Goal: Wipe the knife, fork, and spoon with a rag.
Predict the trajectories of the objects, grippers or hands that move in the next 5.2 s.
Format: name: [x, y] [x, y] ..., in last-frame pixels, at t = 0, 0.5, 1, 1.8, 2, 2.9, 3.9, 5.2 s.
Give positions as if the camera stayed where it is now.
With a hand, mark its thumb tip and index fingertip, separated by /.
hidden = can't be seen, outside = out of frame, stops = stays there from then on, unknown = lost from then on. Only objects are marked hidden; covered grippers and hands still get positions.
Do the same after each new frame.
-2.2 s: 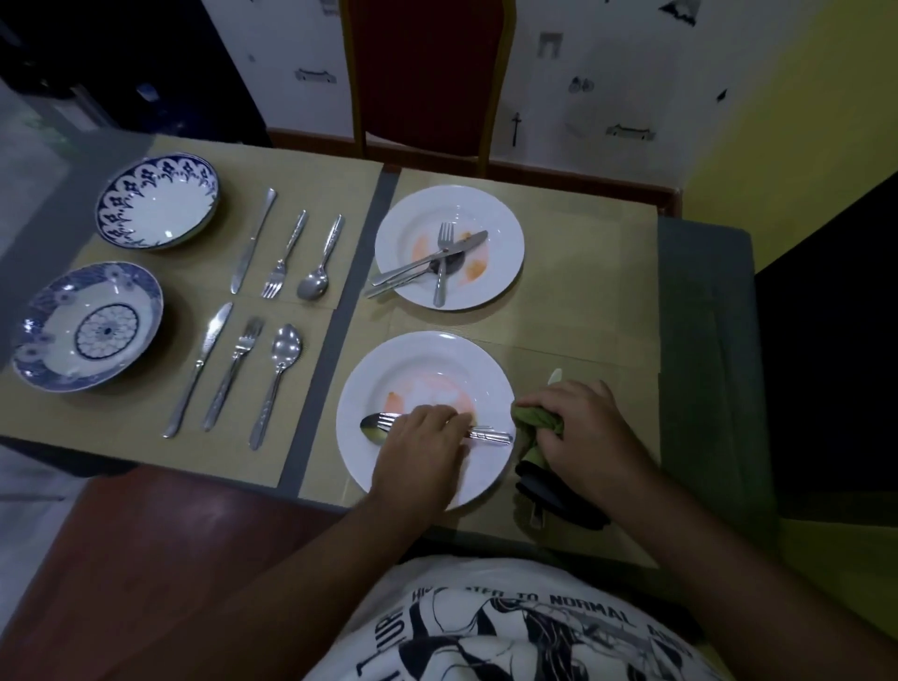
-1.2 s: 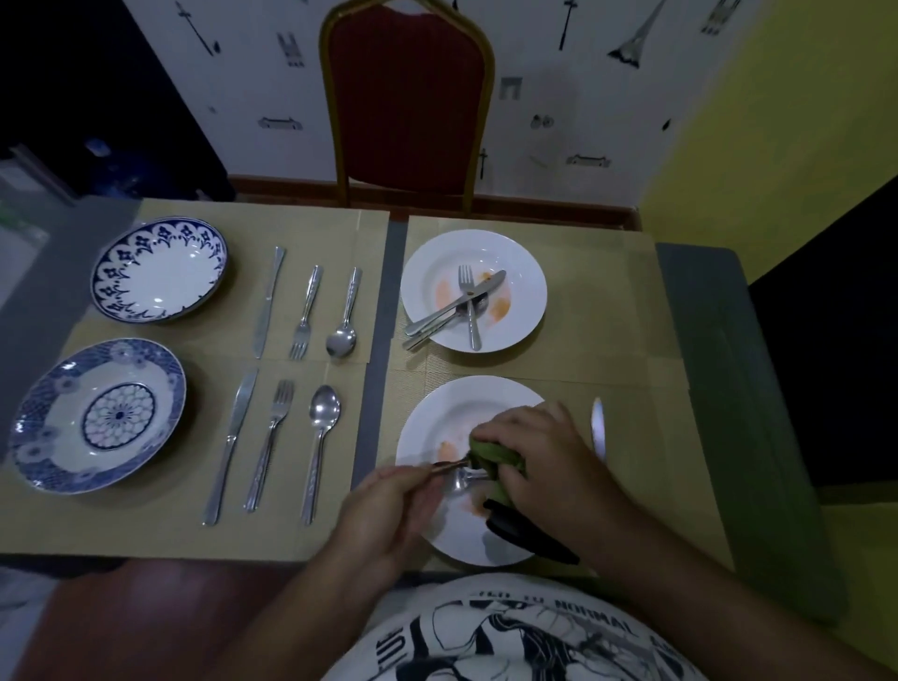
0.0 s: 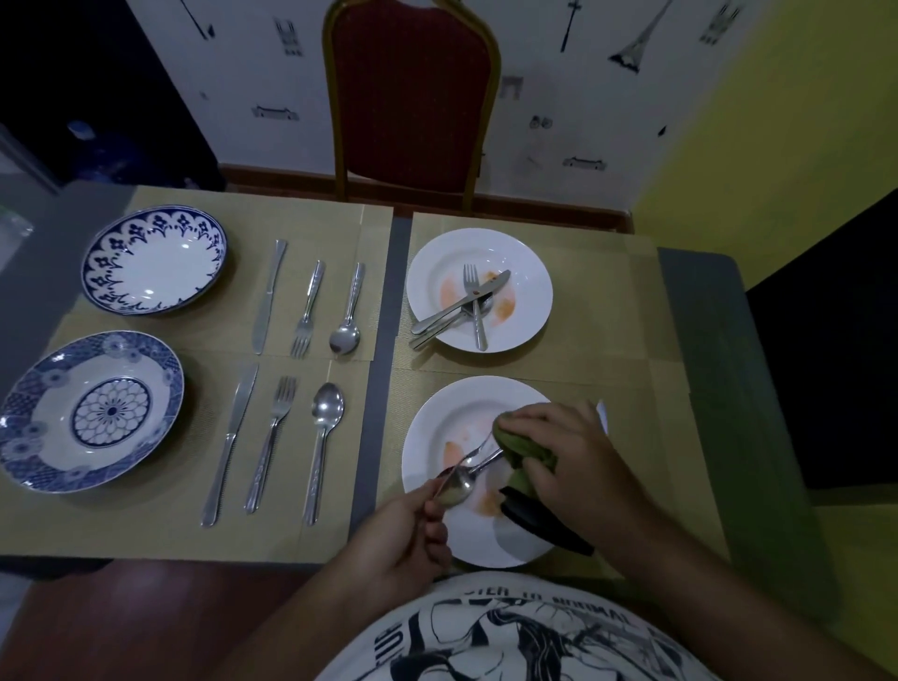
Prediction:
green and black rag: [528, 486] [524, 485] [535, 488] [647, 478] [700, 498] [740, 513] [598, 489] [504, 471]
steel fork: [455, 469] [475, 499] [476, 497] [578, 482] [640, 480] [645, 460] stops
steel spoon: [481, 466] [481, 466] [481, 466] [481, 466] [481, 466] [481, 466] [493, 445] [470, 486]
left hand: [443, 483]/[442, 502] [473, 498]/[480, 526] [480, 490]/[495, 495] [578, 500]/[579, 495] [637, 494]/[637, 495] [657, 507]/[664, 452] [523, 393]/[515, 402] [447, 541]/[467, 511]
right hand: [533, 461]/[497, 421] [534, 468]/[500, 443] [537, 469]/[501, 437] [659, 449]/[628, 413] [710, 466]/[683, 428] [737, 485]/[710, 452] [602, 457]/[568, 430] [517, 487]/[486, 453]

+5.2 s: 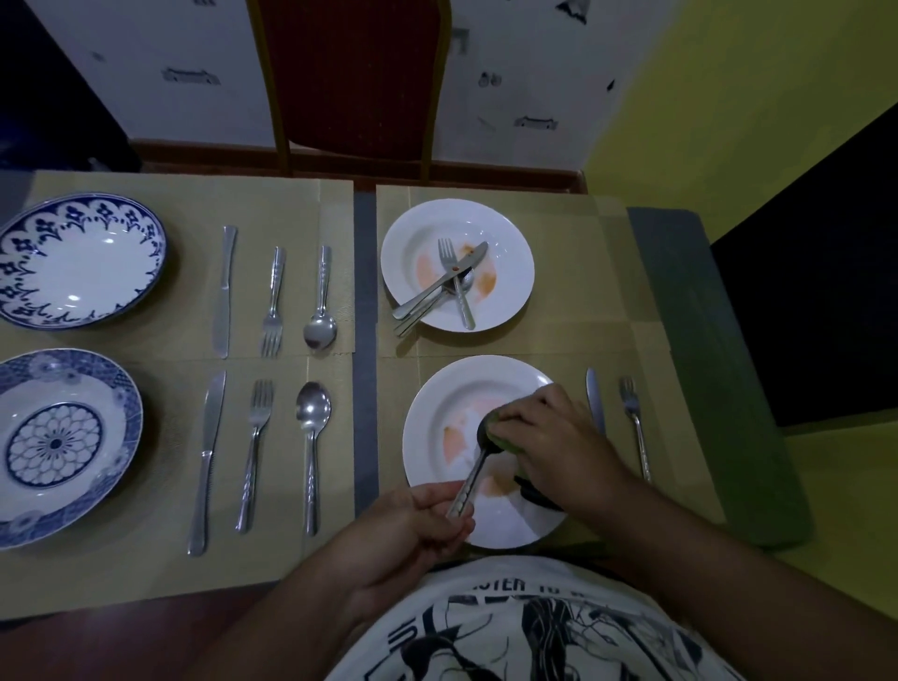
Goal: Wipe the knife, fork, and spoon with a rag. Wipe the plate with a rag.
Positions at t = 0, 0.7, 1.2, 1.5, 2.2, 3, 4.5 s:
green and black rag: [511, 452] [531, 478] [535, 479] [564, 450] [643, 434] [752, 462] [483, 429]
steel spoon: [474, 470] [488, 473] [492, 479] [497, 464] [577, 451] [694, 434] [668, 425]
left hand: [466, 534]/[481, 499] [471, 486]/[495, 491] [476, 491]/[504, 504] [480, 499]/[496, 477] [579, 480]/[587, 469] [693, 457]/[706, 450] [416, 473]/[429, 451]
right hand: [524, 466]/[491, 437] [534, 454]/[496, 438] [536, 455]/[496, 445] [573, 416]/[532, 398] [652, 403]/[620, 373] [758, 440]/[732, 406] [481, 456]/[471, 393]

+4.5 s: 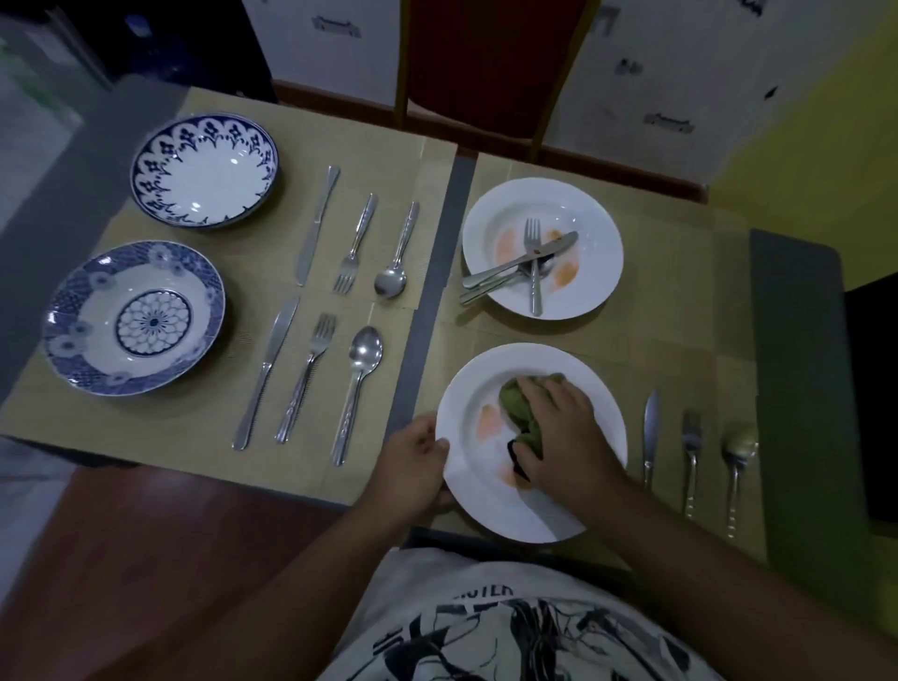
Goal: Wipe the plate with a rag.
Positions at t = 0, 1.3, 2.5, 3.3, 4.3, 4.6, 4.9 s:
green and black rag: [522, 418] [501, 486] [507, 423] [536, 472] [538, 431] [541, 481] [595, 442]
left hand: [444, 439]/[462, 423] [443, 438]/[458, 430] [444, 438]/[466, 428] [443, 436]/[456, 422] [442, 433]/[459, 419] [447, 433]/[464, 417] [452, 408]/[449, 388]
right hand: [513, 444]/[519, 380] [528, 493]/[485, 471] [526, 443]/[501, 408] [538, 524]/[528, 423] [549, 447]/[537, 407] [535, 487]/[525, 442] [585, 436]/[581, 388]

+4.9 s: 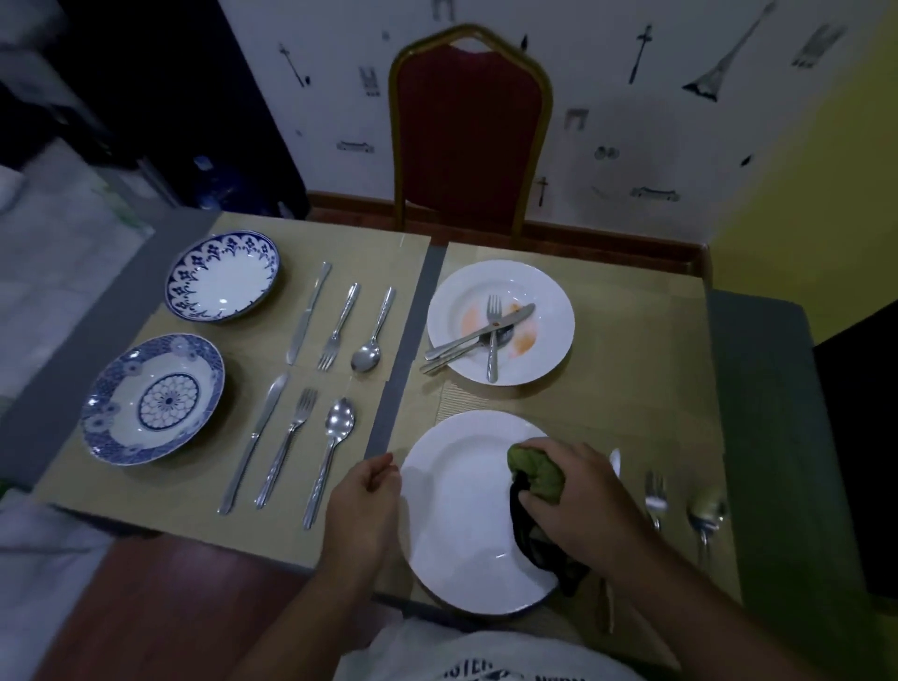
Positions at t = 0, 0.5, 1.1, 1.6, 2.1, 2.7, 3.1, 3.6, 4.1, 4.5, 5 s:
green and black rag: [533, 500] [527, 417] [513, 363] [533, 331] [477, 335] [472, 350] [522, 355] [546, 415] [616, 434] [660, 443] [673, 416]
steel table knife: [481, 331] [487, 328] [491, 329] [477, 344] [467, 355] [468, 366] [468, 387] [507, 360] [559, 409] [575, 406] [625, 391]
left hand: [398, 469]/[401, 450] [462, 356]/[469, 355] [461, 328]/[461, 336] [437, 354]/[454, 360] [439, 359]/[450, 358] [447, 372]/[458, 364] [449, 385]/[453, 393] [496, 364]/[502, 366] [572, 396]/[573, 395] [584, 395]/[591, 384] [633, 376]/[628, 379]
right hand: [525, 494]/[519, 447] [527, 405]/[517, 372] [516, 356]/[509, 324] [544, 329]/[527, 320] [493, 342]/[472, 330] [482, 361]/[463, 330] [533, 348]/[513, 321] [554, 398]/[550, 361] [621, 415]/[622, 377] [660, 426]/[660, 388] [675, 401]/[669, 367]

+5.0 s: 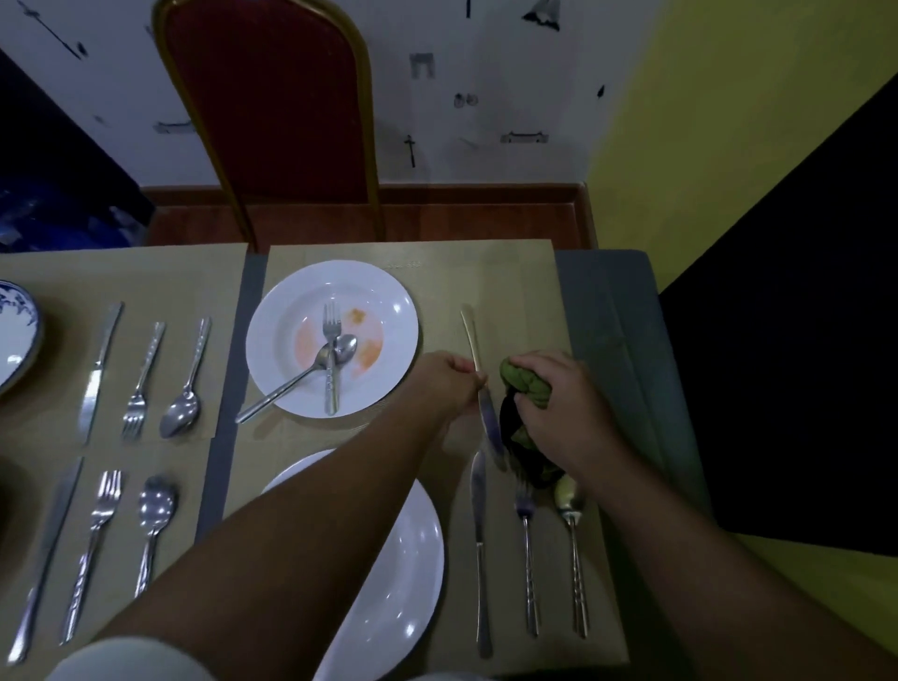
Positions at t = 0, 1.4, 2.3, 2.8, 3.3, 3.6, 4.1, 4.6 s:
green and black rag: [521, 414] [474, 405] [350, 390] [310, 363] [313, 366] [288, 392] [323, 388] [351, 416]
steel table knife: [483, 386] [463, 338] stops
steel fork: [331, 355] [331, 355] [330, 373] [285, 393] [288, 368] [264, 389] [272, 411] [273, 389]
left hand: [482, 374]/[479, 377] [406, 435]/[393, 383] [322, 398]/[320, 383] [267, 417]/[280, 400] [265, 387]/[282, 380] [251, 403]/[269, 394] [248, 444]/[259, 446] [268, 402]/[275, 410]
right hand: [521, 397]/[511, 361] [474, 396]/[459, 356] [355, 388]/[325, 356] [312, 356]/[302, 335] [320, 361]/[300, 327] [293, 385]/[266, 366] [329, 378]/[307, 365] [366, 400]/[349, 385]

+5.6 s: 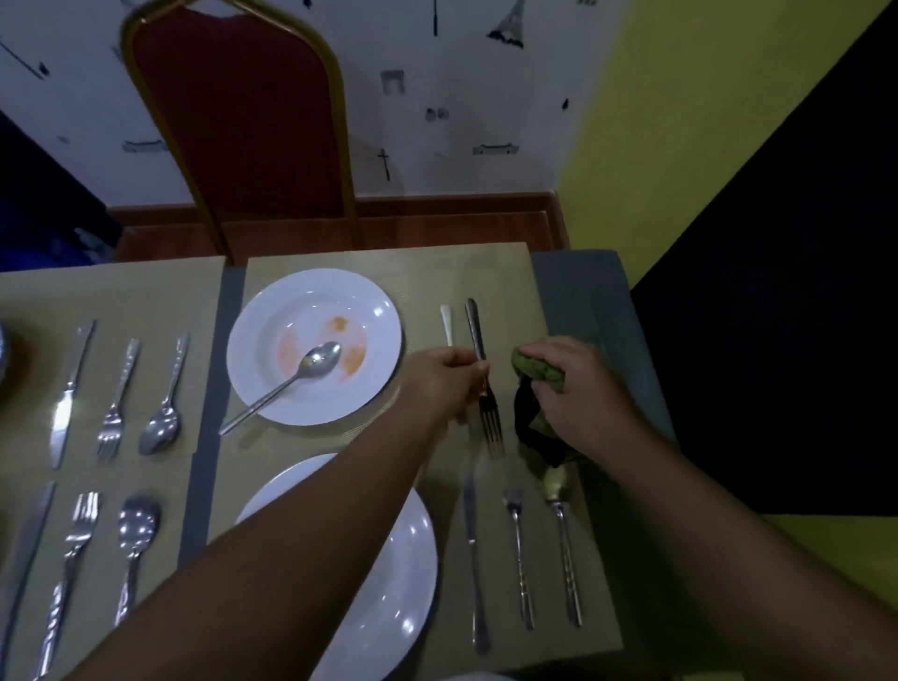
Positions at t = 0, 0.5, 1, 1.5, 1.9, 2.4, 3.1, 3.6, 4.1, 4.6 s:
green and black rag: [533, 397] [548, 392] [425, 393] [337, 399] [284, 389] [269, 417] [326, 394] [296, 420] [373, 396] [450, 401]
steel spoon: [286, 385] [286, 385] [286, 385] [293, 378] [258, 409] [257, 408] [247, 431] [258, 438] [275, 380] [403, 387]
left hand: [489, 364]/[482, 359] [501, 363]/[499, 366] [302, 361]/[324, 376] [279, 380]/[281, 385] [251, 401]/[265, 407] [248, 414]/[266, 405] [252, 418]/[267, 430] [274, 423]/[279, 435] [270, 375]/[296, 380] [409, 394]/[404, 380]
right hand: [541, 382]/[521, 350] [559, 376]/[537, 345] [432, 378]/[405, 349] [349, 389]/[320, 359] [280, 390]/[278, 376] [277, 408]/[246, 388] [335, 402]/[303, 374] [294, 425]/[275, 406] [387, 383]/[359, 354] [459, 392]/[435, 357]

